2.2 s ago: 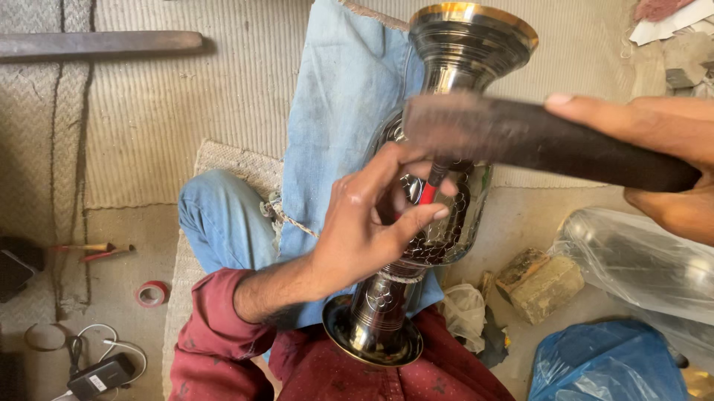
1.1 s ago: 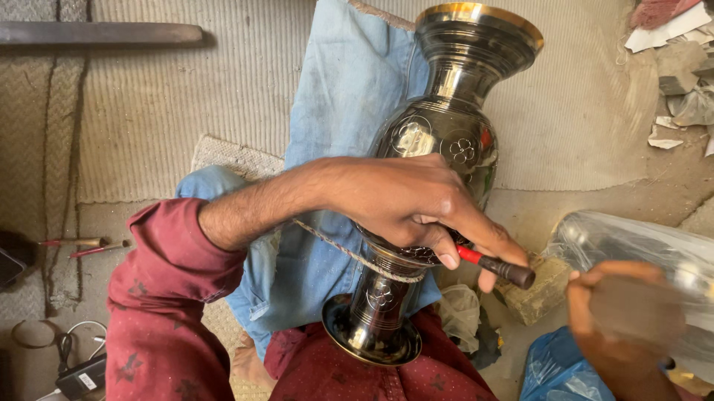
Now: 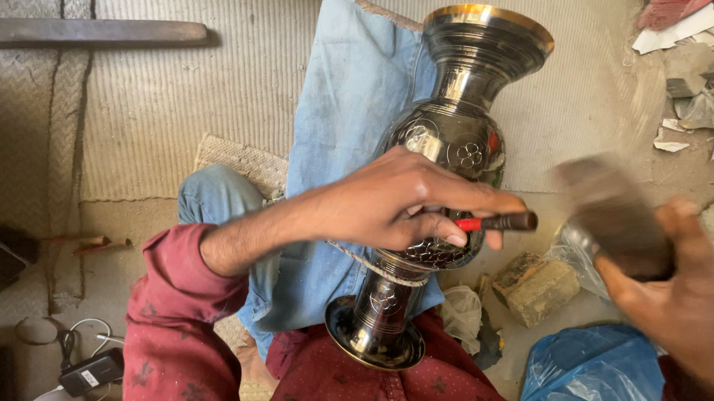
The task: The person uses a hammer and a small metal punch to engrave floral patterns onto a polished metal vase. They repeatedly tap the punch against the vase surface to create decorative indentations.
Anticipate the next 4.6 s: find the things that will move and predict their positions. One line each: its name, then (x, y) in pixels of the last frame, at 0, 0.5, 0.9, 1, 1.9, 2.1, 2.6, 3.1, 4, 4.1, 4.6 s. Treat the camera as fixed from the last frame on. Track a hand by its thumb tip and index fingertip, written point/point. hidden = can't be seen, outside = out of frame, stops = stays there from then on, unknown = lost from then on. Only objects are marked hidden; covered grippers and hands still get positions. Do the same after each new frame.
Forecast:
red-banded metal punch: (488, 224) (444, 184) (417, 182) (429, 184) (485, 257) (478, 270) (480, 224) (460, 196) (384, 188) (384, 188) (401, 176)
dark wooden mallet stick: (614, 219) (622, 91) (548, 79) (552, 129) (665, 284) (682, 339) (689, 271) (663, 120) (505, 75) (503, 127) (620, 39)
left hand: (468, 250)/(530, 205) (444, 210)/(452, 140) (435, 203)/(418, 149) (438, 206)/(426, 153) (453, 271)/(522, 246) (447, 276)/(520, 269) (461, 250)/(518, 204) (448, 223)/(480, 163) (410, 206)/(378, 164) (410, 203)/(377, 164) (423, 197)/(395, 146)
right hand: (601, 255)/(631, 222) (612, 188)/(602, 96) (636, 163)/(581, 72) (635, 173)/(591, 91) (607, 291)/(636, 264) (601, 294)/(641, 276) (634, 264)/(666, 241) (615, 221)/(632, 168) (613, 128)/(506, 63) (607, 125)/(494, 80) (605, 106)/(611, 70)

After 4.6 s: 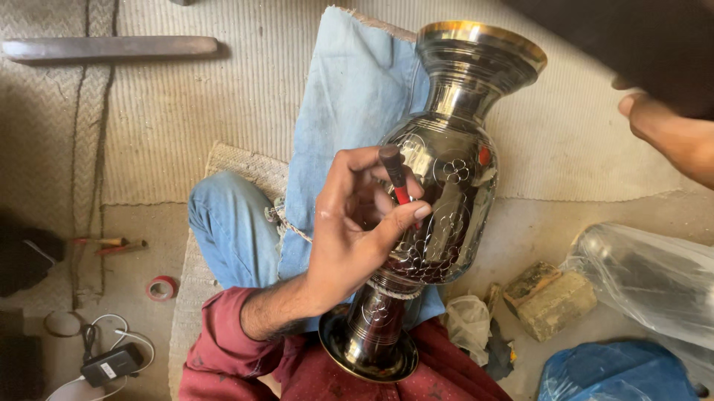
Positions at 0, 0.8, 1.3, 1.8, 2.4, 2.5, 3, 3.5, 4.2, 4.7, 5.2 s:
red-banded metal punch: (399, 187) (469, 206) (489, 260) (458, 201) (401, 197) (395, 198) (386, 189) (425, 183) (485, 258) (495, 238) (455, 193)
dark wooden mallet stick: (636, 45) (591, 172) (682, 318) (584, 188) (525, 127) (519, 104) (660, 17) (576, 106) outside outside (610, 154)
left hand: (421, 208)/(393, 158) (460, 237)/(496, 181) (458, 273)/(532, 255) (449, 231)/(474, 178) (422, 215)/(392, 180) (420, 219)/(389, 182) (411, 205)/(376, 168) (434, 211)/(431, 152) (463, 280)/(538, 266) (468, 258)/(523, 220) (455, 222)/(471, 160)
right hand: (620, 114)/(626, 77) (607, 234)/(631, 156) (621, 292)/(655, 273) (616, 232)/(622, 192) (610, 152)/(541, 81) (611, 154)/(535, 89) (639, 116)/(566, 42) (639, 164)/(629, 80) (648, 329)/(647, 336) (677, 269)/(690, 275) (679, 221)/(665, 154)

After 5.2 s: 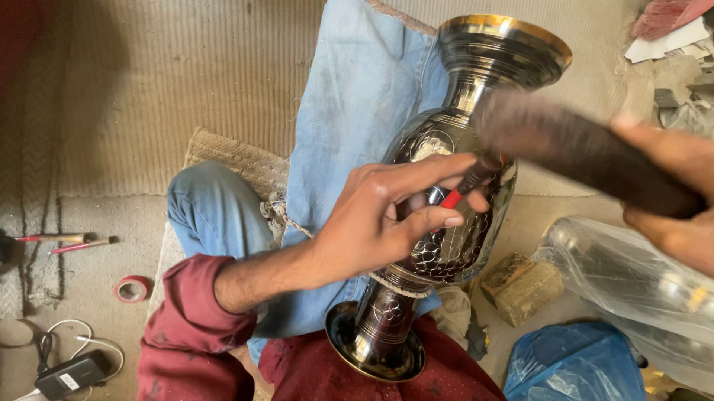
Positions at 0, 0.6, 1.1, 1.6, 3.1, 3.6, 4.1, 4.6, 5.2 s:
red-banded metal punch: (461, 189) (427, 185) (492, 194) (516, 244) (500, 283) (498, 245) (467, 193) (461, 203) (424, 182)
dark wooden mallet stick: (586, 154) (568, 94) (634, 247) (667, 371) (696, 394) (708, 314) (709, 201) (584, 163) (587, 69)
left hand: (458, 218)/(479, 158) (440, 210)/(430, 161) (477, 228)/(512, 166) (480, 274)/(563, 230) (458, 278)/(536, 292) (471, 267)/(537, 230) (448, 211)/(481, 154) (457, 226)/(479, 170) (437, 206)/(434, 143)
right hand: (642, 216)/(634, 155) (640, 164)/(593, 78) (564, 311)/(613, 230) (601, 328)/(681, 345) (634, 311)/(661, 328) (639, 287)/(659, 297) (639, 226)/(666, 225) (623, 203)/(642, 193) (636, 170)/(591, 65)

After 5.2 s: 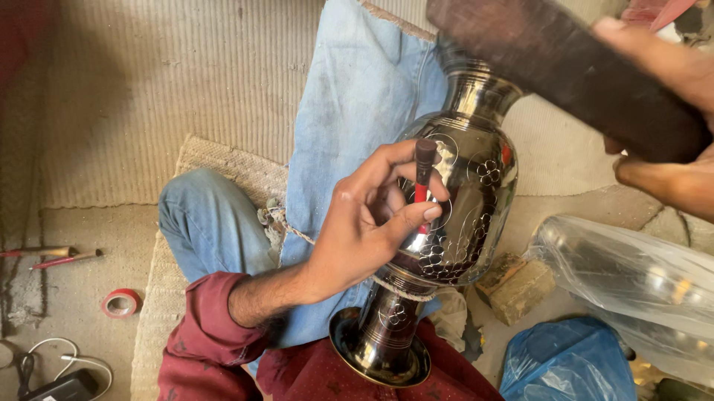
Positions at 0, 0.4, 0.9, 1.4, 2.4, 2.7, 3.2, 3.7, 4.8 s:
red-banded metal punch: (422, 185) (419, 175) (486, 220) (496, 255) (430, 104) (302, 226) (277, 220) (291, 213) (288, 265)
dark wooden mallet stick: (575, 72) (561, 109) (669, 272) (686, 295) (633, 314) (465, 230) hidden hidden hidden
engraved polished metal vase: (446, 197) (446, 197) (446, 197) (446, 197) (446, 197) (446, 197) (446, 197) (430, 221) (417, 212)
left hand: (435, 208)/(431, 146) (435, 200)/(425, 139) (466, 251)/(509, 193) (470, 276)/(540, 234) (425, 138)/(450, 82) (315, 230)/(305, 193) (297, 222)/(273, 183) (313, 216)/(286, 166) (302, 274)/(290, 251)
right hand: (623, 169)/(579, 68) (614, 178)/(592, 84) (657, 238)/(665, 237) (617, 290)/(630, 290) (572, 265)/(604, 273) (440, 236)/(483, 207) (421, 273)/(414, 264) (347, 284)/(359, 291) (362, 304)/(374, 303)

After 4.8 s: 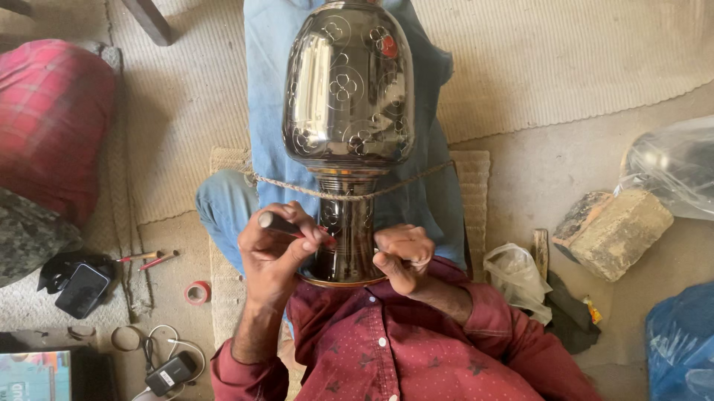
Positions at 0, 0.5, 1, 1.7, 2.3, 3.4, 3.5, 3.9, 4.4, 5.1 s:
red-banded metal punch: (297, 231) (295, 230) (275, 186) (290, 153) (355, 131) (396, 123) (398, 123) (401, 132) (427, 149) (424, 182)
dark wooden mallet stick: hidden hidden hidden (449, 191) (540, 141) (517, 110) (471, 124) (458, 131) (539, 183) (497, 204)
left hand: (313, 239)/(295, 217) (310, 238)/(292, 212) (288, 187)/(279, 161) (310, 162)/(283, 131) (362, 145)/(354, 95) (391, 147)/(404, 89) (388, 150)/(406, 86) (386, 156)/(423, 96) (403, 170)/(454, 118) (409, 196)/(460, 171)
right hand: (368, 254)/(398, 262) (368, 243)/(400, 256) (472, 213)/(456, 230) (451, 210)/(455, 182) (495, 212)/(519, 184) (521, 167)/(538, 88) (509, 182)/(506, 111) (491, 189)/(499, 129) (483, 209)/(540, 171) (432, 232)/(482, 198)

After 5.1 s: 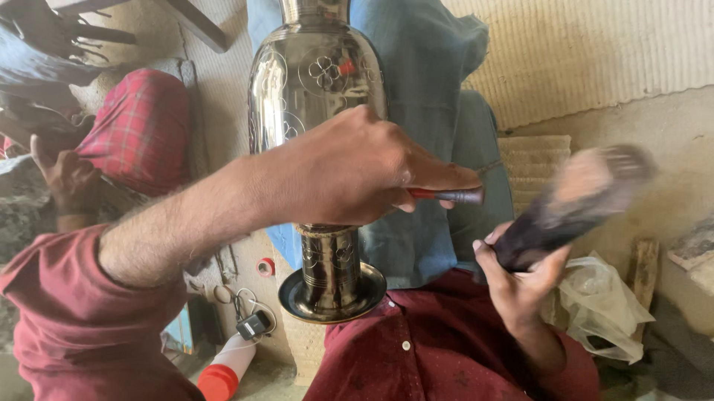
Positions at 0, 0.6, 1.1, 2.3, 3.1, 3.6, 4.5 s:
red-banded metal punch: (441, 195) (439, 224) (441, 209) (398, 147) (420, 152) (441, 171) (435, 210)
dark wooden mallet stick: (571, 206) (502, 236) (588, 259) (550, 177) (533, 143) (601, 165) (560, 254)
left hand: (424, 210)/(486, 184) (422, 207)/(486, 223) (418, 207)/(460, 209) (393, 163)/(397, 120) (393, 156)/(425, 133) (411, 198)/(470, 151) (409, 213)/(471, 205)
right hand: (479, 235)/(552, 197) (464, 222)/(532, 226) (477, 210)/(612, 177) (509, 202)/(585, 183) (561, 207)/(614, 156) (504, 223)/(577, 181) (463, 203)/(599, 208)

